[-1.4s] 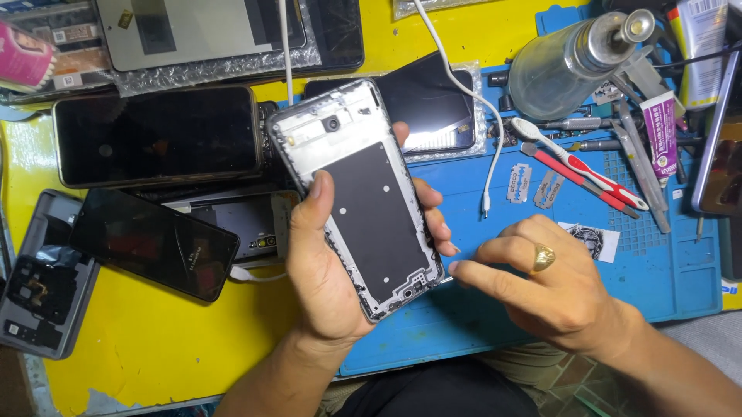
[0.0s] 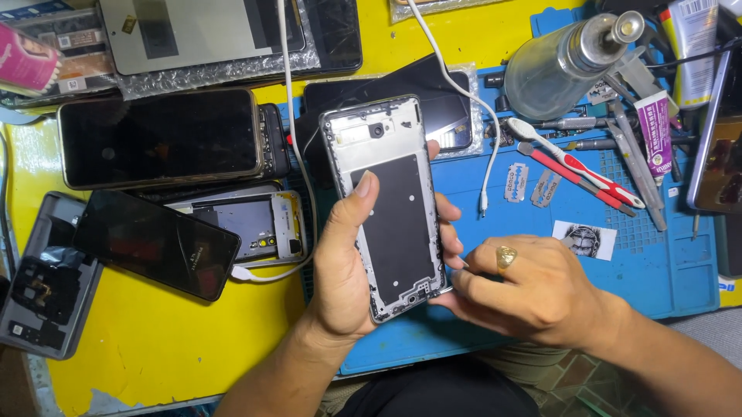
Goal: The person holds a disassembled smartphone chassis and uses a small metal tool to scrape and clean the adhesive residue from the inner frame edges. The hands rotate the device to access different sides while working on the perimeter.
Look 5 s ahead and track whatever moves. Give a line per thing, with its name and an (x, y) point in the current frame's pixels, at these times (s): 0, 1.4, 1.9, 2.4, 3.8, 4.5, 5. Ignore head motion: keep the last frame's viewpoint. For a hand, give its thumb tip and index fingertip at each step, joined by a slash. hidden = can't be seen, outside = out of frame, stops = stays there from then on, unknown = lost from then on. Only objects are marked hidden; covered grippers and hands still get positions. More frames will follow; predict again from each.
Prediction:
silver and black smartphone chassis: (385, 208) (331, 203) (326, 203) (324, 201) (319, 198) (347, 200) (348, 202)
thin metal scraping tool: (450, 288) (444, 267) (443, 269) (458, 276) (441, 268) (464, 266) (449, 272)
left hand: (366, 179)/(437, 150) (319, 219)/(371, 131) (308, 219)/(362, 131) (305, 211)/(358, 126) (289, 201)/(349, 124) (289, 182)/(390, 128) (300, 190)/(394, 131)
right hand: (440, 298)/(463, 279) (458, 269)/(440, 263) (452, 271)/(443, 275) (443, 293)/(446, 272) (449, 263)/(430, 283) (482, 262)/(475, 252) (505, 266)/(454, 260)

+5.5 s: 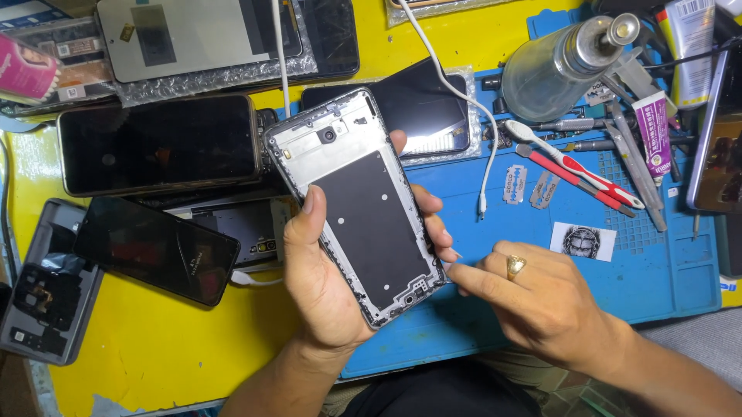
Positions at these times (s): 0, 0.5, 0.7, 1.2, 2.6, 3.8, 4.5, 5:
silver and black smartphone chassis: (357, 208) (351, 206) (350, 206) (356, 207) (360, 208) (368, 210) (397, 220) (384, 213)
thin metal scraping tool: (450, 276) (455, 278) (450, 276) (449, 276) (447, 278) (451, 286) (458, 303) (450, 319)
left hand: (314, 190)/(401, 142) (309, 189)/(396, 138) (309, 190)/(395, 137) (315, 189)/(399, 139) (323, 188)/(403, 142) (331, 181)/(415, 147) (363, 179)/(446, 162) (350, 173)/(434, 154)
right hand: (489, 268)/(451, 267) (478, 271)/(460, 256) (486, 268)/(458, 263) (475, 272)/(451, 262) (488, 276)/(451, 268) (477, 278)/(459, 269) (473, 290)/(462, 291) (453, 314)/(456, 306)

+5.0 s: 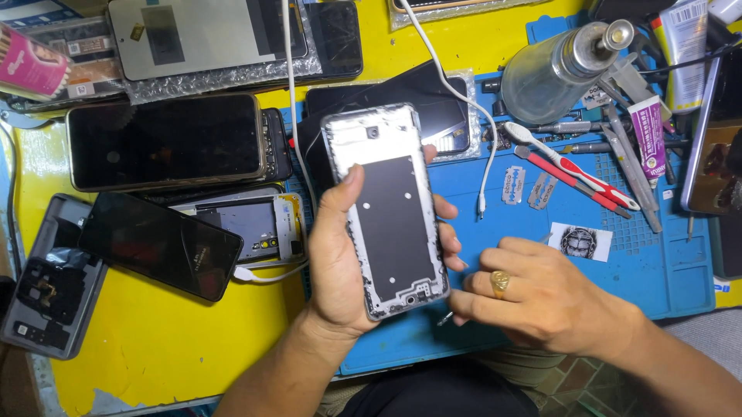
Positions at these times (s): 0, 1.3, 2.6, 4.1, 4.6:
silver and black smartphone chassis: (386, 211) (372, 210) (343, 202) stops
thin metal scraping tool: (450, 316) (449, 278) (432, 293) (413, 324) (476, 343)
left hand: (354, 171)/(435, 155) (351, 192)/(415, 151) (264, 210)/(374, 131) (257, 225)/(362, 137) (259, 206)/(365, 133)
right hand: (453, 311)/(456, 303) (465, 273)/(456, 257) (438, 299)/(438, 281) (427, 326)/(405, 305) (474, 339)/(457, 328)

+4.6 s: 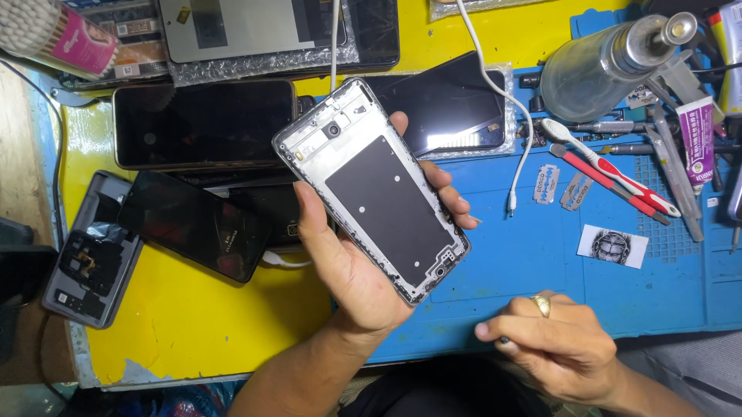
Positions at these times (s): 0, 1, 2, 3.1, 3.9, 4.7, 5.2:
silver and black smartphone chassis: (374, 192) (368, 189) (401, 198) (400, 197) (390, 199) (388, 198) (374, 198)
thin metal scraping tool: (502, 341) (570, 361) (677, 353) (438, 310) stops
left hand: (297, 190)/(405, 122) (298, 191)/(407, 118) (355, 213)/(439, 136) (349, 195)/(436, 139) (327, 190)/(423, 138) (325, 197)/(422, 136) (307, 221)/(404, 129)
right hand: (500, 337)/(483, 325) (565, 359)/(543, 361) (653, 354)/(659, 343) (470, 311)/(446, 293) (460, 302)/(437, 288) (434, 322)/(445, 307) (450, 308)/(434, 315)

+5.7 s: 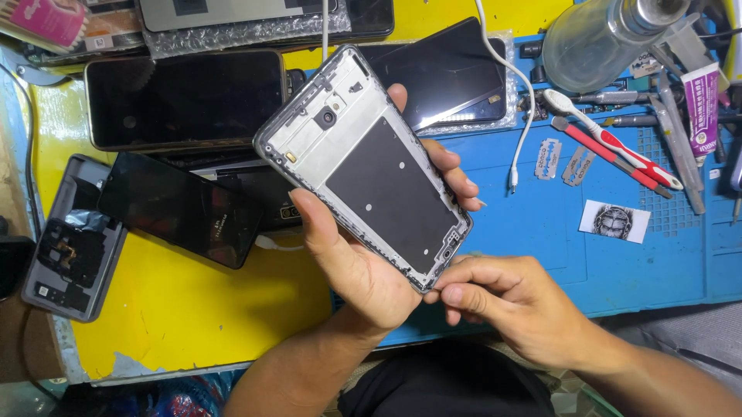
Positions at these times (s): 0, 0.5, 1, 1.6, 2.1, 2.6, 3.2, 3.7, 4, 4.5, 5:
silver and black smartphone chassis: (369, 171) (362, 171) (379, 179) (382, 183) (381, 182) (369, 181) (371, 176) (396, 177) (399, 178) (382, 175) (392, 176)
thin metal scraping tool: (437, 291) (436, 293) (442, 303) (441, 293) (444, 293) (438, 294) (469, 285) (471, 286) (466, 284) (467, 292) (496, 263)
left hand: (291, 196)/(399, 96) (279, 202)/(389, 96) (287, 176)/(407, 96) (308, 214)/(413, 101) (306, 209)/(414, 99) (284, 200)/(399, 95) (280, 174)/(403, 89) (308, 171)/(446, 104) (317, 183)/(455, 108) (297, 180)/(430, 98) (302, 169)/(450, 102)
right hand: (445, 291)/(428, 299) (442, 290)/(427, 303) (448, 299)/(431, 312) (453, 295)/(438, 292) (458, 296)/(438, 289) (446, 297)/(427, 298) (477, 289)/(476, 266) (495, 287)/(487, 276) (492, 285)/(480, 270) (487, 294)/(475, 277) (525, 257)/(512, 253)

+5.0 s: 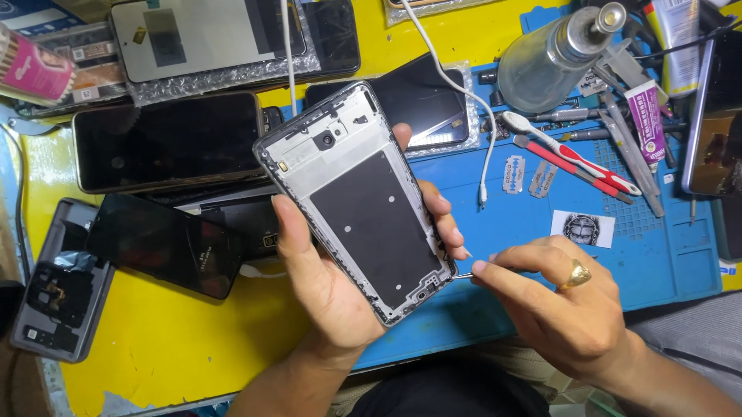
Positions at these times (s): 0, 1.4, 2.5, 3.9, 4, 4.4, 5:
silver and black smartphone chassis: (357, 204) (397, 212) (410, 218) (406, 213) stops
thin metal scraping tool: (466, 277) (470, 301) (465, 304) (463, 296) (462, 298) (462, 311) (464, 298)
left hand: (273, 203)/(406, 134) (335, 168)/(452, 151) (353, 170)/(464, 164) (346, 167)/(458, 159) stops
right hand: (492, 270)/(479, 266) (478, 299)/(477, 288) (481, 304)/(478, 298) (498, 291)/(472, 285) (505, 287)/(475, 292) (472, 308)/(464, 299) (495, 291)/(468, 289)

